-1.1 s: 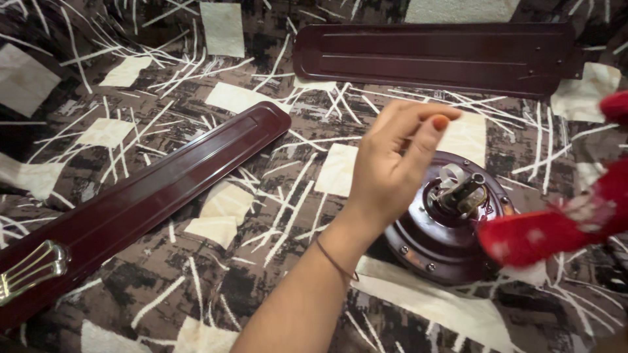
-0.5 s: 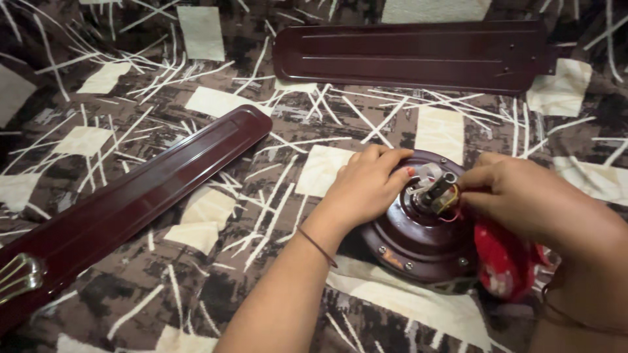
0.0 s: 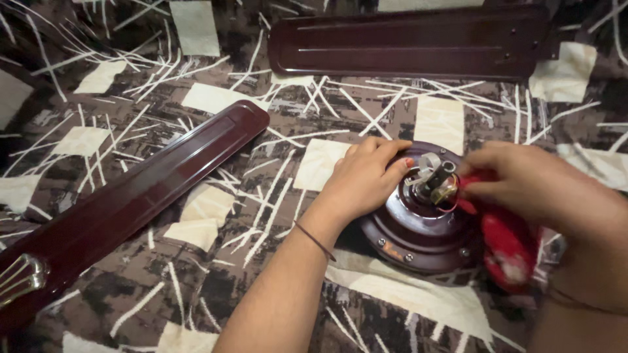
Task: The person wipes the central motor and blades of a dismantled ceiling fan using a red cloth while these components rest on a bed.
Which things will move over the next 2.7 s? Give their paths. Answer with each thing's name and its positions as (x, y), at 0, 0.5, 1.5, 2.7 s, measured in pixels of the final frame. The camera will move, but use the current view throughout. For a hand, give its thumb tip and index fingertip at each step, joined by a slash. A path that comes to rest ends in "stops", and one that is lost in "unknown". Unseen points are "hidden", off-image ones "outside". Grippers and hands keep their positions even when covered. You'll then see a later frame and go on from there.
red cloth: (504, 235) (505, 239) (493, 229) (460, 216)
round maroon fan motor: (422, 210) (423, 211) (423, 213) (402, 198)
left hand: (408, 164)/(406, 146) (408, 164)/(405, 145) (409, 161)/(402, 137) (371, 133)/(364, 142)
right hand: (464, 189)/(463, 184) (473, 189)/(471, 189) (440, 175)/(442, 164) (416, 160)/(425, 154)

